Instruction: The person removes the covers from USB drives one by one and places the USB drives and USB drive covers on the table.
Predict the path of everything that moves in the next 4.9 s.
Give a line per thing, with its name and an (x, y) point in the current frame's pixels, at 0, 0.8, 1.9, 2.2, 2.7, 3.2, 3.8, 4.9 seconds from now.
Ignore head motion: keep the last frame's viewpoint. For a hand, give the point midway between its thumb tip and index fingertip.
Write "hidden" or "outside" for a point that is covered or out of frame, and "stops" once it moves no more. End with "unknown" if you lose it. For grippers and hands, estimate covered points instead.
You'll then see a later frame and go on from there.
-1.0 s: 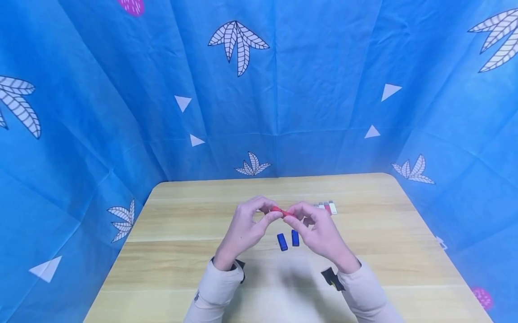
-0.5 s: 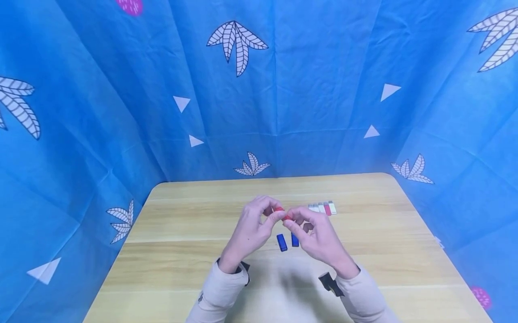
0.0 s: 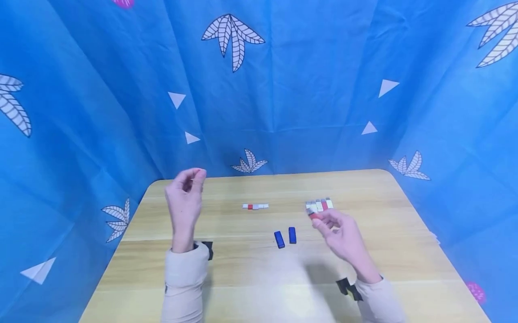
red USB drive: (312, 215) (306, 185) (301, 206) (302, 206) (303, 207) stops
red USB cap: (199, 170) (242, 193) (244, 200) (245, 202) (245, 200) (246, 194) (265, 190) (274, 205)
left hand: (205, 173) (242, 195) (242, 200) (244, 202) (246, 202) (245, 196) (264, 193) (272, 209)
right hand: (310, 223) (304, 190) (299, 208) (302, 212) (303, 213) (306, 209) (314, 199) (309, 211)

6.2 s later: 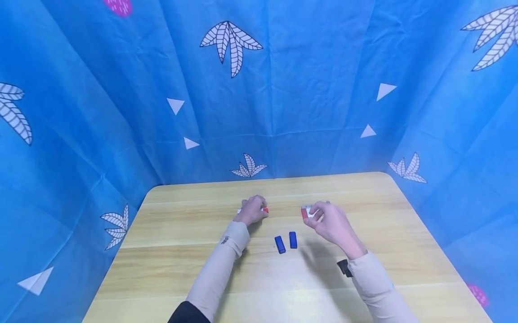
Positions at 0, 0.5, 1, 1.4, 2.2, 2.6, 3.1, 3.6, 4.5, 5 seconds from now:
blue USB drive: (293, 239) (293, 239) (293, 239) (293, 240) (292, 236) (292, 223) (290, 216) (287, 218) (283, 217) (286, 221)
blue USB cap: (294, 246) (294, 246) (294, 246) (293, 247) (293, 242) (292, 230) (289, 224) (286, 227) (282, 226) (279, 223)
left hand: (263, 211) (237, 203) (220, 225) (221, 233) (229, 232) (237, 228) (248, 225) (261, 223) (280, 224) (279, 225)
right hand: (304, 219) (296, 224) (290, 236) (288, 249) (287, 236) (286, 220) (285, 218) (282, 221) (276, 222) (278, 225)

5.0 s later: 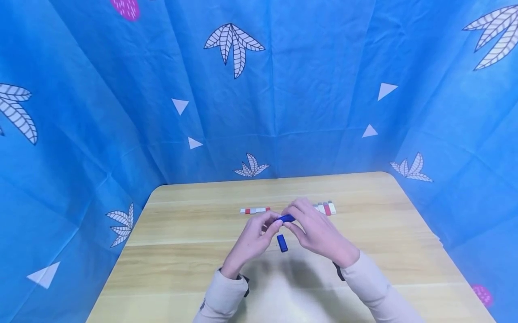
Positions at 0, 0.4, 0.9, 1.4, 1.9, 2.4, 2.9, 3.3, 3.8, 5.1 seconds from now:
blue USB drive: (288, 218) (292, 228) (293, 232) (339, 203) (319, 186) (307, 191) (302, 199) (300, 207) (300, 210) (301, 212)
blue USB cap: (281, 220) (281, 227) (281, 232) (260, 224) (241, 217) (244, 218) (245, 219) (246, 220) (251, 219) (277, 202)
left hand: (281, 222) (282, 232) (284, 238) unknown
right hand: (281, 223) (284, 235) (288, 239) (335, 214) (318, 190) (308, 198) (300, 206) (299, 215) (300, 219) (310, 220)

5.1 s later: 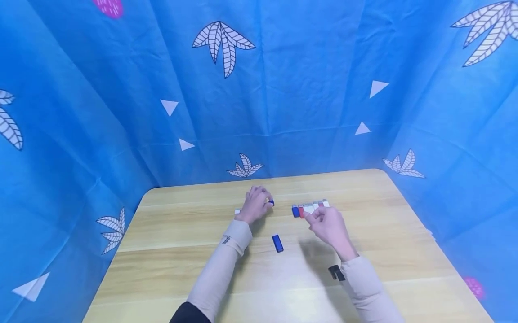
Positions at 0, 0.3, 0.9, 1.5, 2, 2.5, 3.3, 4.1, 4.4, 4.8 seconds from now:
blue USB drive: (278, 245) (278, 245) (278, 245) (278, 245) (278, 245) (278, 245) (277, 243) (278, 222) (278, 219) (278, 216)
blue USB cap: (276, 238) (276, 238) (276, 238) (276, 238) (276, 238) (276, 238) (275, 238) (276, 214) (274, 212) (275, 209)
left hand: (269, 203) (269, 209) (267, 209) (246, 195) (231, 217) (221, 232) (223, 237) (239, 232) (250, 224) (261, 217)
right hand: (305, 220) (304, 224) (302, 225) (298, 218) (282, 218) (272, 227) (271, 247) (271, 215) stops

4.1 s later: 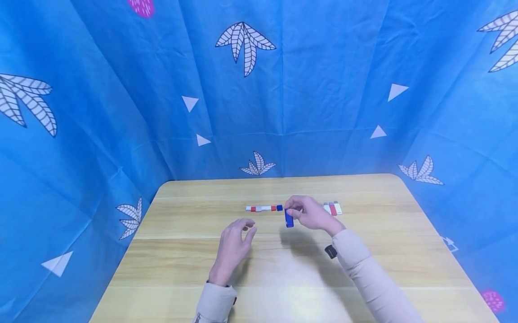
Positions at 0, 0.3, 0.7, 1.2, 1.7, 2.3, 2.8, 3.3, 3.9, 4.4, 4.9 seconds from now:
blue USB drive: (290, 220) (291, 216) (290, 213) (288, 214) (293, 231) (334, 210) (316, 198) (302, 206) (298, 212) stops
blue USB cap: (288, 212) (287, 209) (288, 207) (284, 212) (286, 229) (228, 208) (247, 224) (253, 227) (250, 220) (261, 210) (278, 203)
left hand: (251, 227) (262, 219) (274, 214) (286, 217) (289, 235) (228, 212) (248, 228) (255, 233) (253, 226) (258, 212) (276, 206)
right hand: (283, 213) (282, 209) (284, 211) (284, 219) (290, 237) (334, 219) (316, 205) (300, 211) (298, 217) (300, 216) (309, 211)

